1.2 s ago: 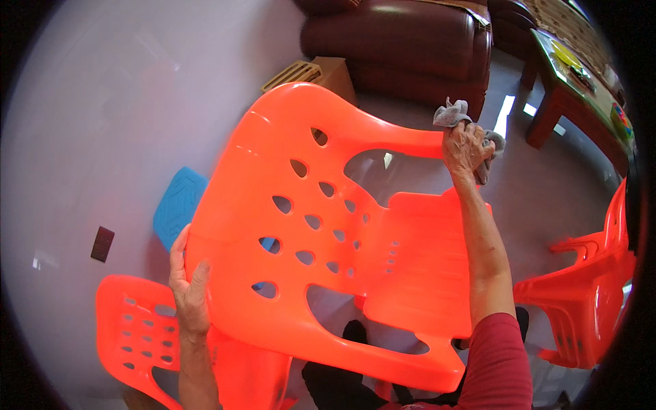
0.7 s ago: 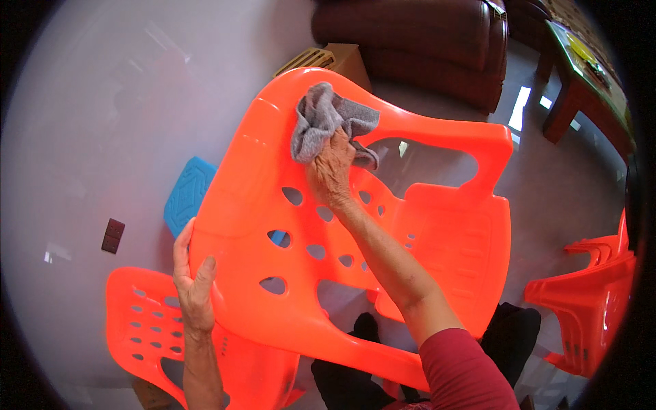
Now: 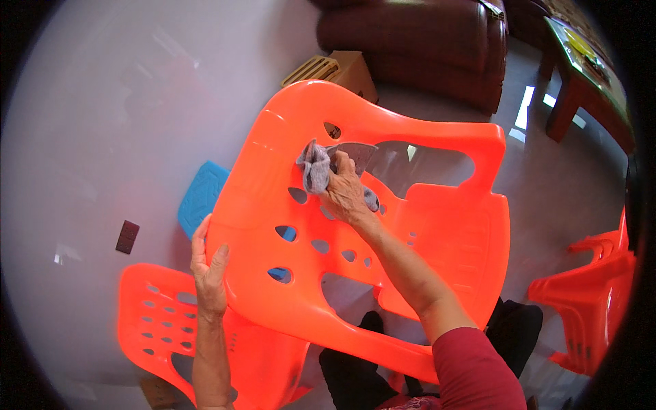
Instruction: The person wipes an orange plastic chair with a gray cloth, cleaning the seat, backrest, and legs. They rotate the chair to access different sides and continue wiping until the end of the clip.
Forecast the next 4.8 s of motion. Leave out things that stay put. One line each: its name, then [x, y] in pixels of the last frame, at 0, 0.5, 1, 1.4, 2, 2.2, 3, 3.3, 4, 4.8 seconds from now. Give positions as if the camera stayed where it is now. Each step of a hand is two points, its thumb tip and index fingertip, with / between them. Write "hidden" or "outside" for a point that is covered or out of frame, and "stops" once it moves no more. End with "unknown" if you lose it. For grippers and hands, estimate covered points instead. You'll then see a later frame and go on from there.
orange plastic armchair: [348, 236] [358, 238] [363, 236] [363, 235] [365, 236] [367, 235] [365, 235] [375, 233] [365, 234] [372, 233]
gray cloth: [330, 172] [342, 190] [342, 229] [311, 203] [354, 209] [367, 202] [410, 253] [427, 224] [394, 224] [390, 228]
right hand: [314, 183]/[315, 157] [344, 198]/[343, 186] [330, 244]/[336, 221] [299, 221]/[304, 198] [341, 218]/[343, 197] [354, 211]/[363, 188] [415, 257]/[414, 248] [409, 229]/[413, 219] [385, 222]/[388, 210] [388, 219]/[397, 211]

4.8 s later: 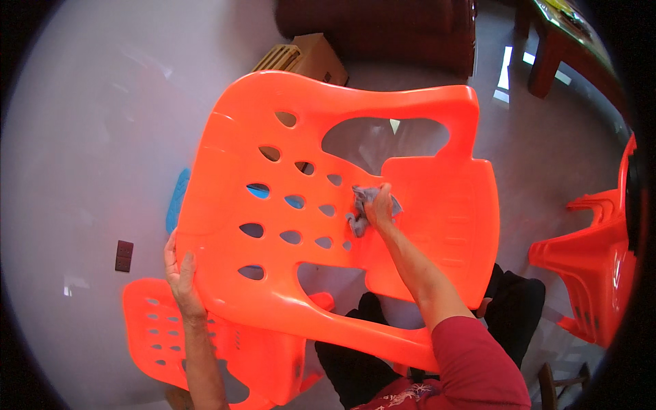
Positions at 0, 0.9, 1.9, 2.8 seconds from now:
gray cloth: [369, 208] [366, 223] [343, 218] [311, 196]
right hand: [366, 200]/[374, 190] [357, 228]/[353, 220] [341, 230]/[337, 216] [308, 213]/[299, 204]

